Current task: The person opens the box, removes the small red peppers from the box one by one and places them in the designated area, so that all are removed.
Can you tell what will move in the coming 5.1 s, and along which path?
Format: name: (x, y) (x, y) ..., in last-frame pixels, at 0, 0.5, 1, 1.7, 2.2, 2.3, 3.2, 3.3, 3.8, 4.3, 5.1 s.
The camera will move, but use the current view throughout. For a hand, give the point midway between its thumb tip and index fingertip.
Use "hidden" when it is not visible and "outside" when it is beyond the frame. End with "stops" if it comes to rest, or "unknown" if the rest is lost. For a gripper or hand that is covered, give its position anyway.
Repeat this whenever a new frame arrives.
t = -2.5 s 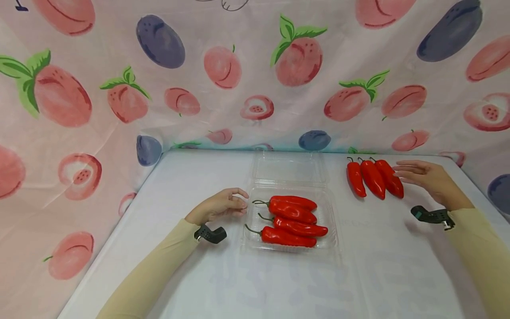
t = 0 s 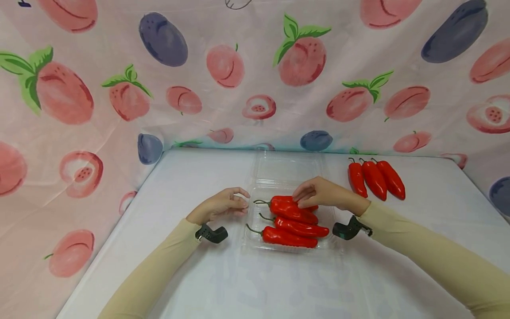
red pepper: (293, 213) (293, 213) (293, 213) (295, 213) (296, 213) (296, 213) (297, 216) (297, 215) (297, 217) (298, 217) (305, 198)
right hand: (297, 203) (297, 204) (296, 204) (297, 206) (298, 208) (298, 208) (298, 211) (299, 212) (299, 215) (299, 214) (308, 195)

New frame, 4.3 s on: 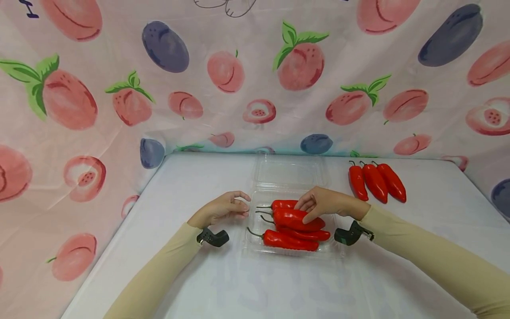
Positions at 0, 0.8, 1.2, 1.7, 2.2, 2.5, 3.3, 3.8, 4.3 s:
red pepper: (298, 220) (305, 200) (317, 188) (339, 175) (361, 165) (377, 159) (404, 153) (412, 155) (412, 161)
right hand: (300, 216) (308, 198) (323, 184) (344, 172) (367, 164) (386, 157) (409, 150) (417, 150) (420, 157)

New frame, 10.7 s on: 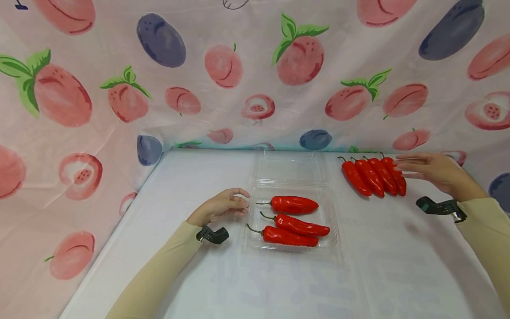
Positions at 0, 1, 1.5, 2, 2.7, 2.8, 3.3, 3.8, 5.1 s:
right hand: (396, 160) (355, 173) (332, 185) (313, 192) (300, 211) (299, 213) (299, 218) stops

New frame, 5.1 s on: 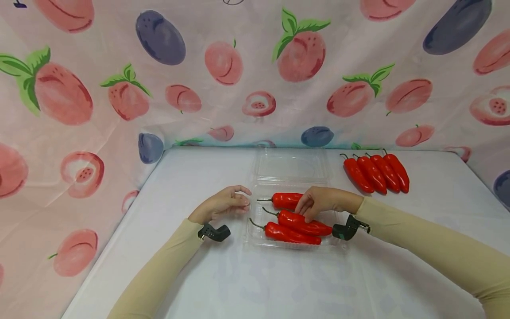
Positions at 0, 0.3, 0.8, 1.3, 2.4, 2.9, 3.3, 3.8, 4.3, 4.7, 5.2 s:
red pepper: (304, 224) (304, 224) (305, 224) (305, 224) (305, 214) (305, 202) (309, 186) (322, 178) (343, 168) (360, 164) (377, 163)
right hand: (301, 217) (301, 217) (301, 218) (303, 219) (304, 211) (305, 198) (313, 183) (327, 173) (348, 162) (365, 158) (382, 158)

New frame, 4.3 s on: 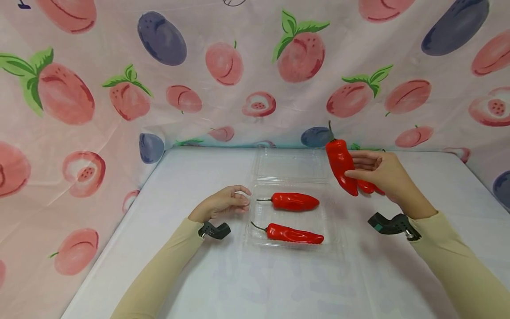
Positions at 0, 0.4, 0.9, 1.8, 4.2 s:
red pepper: (342, 167) (359, 164) (376, 163) (403, 162) (412, 171)
right hand: (347, 162) (365, 158) (381, 158) (408, 156) (418, 169)

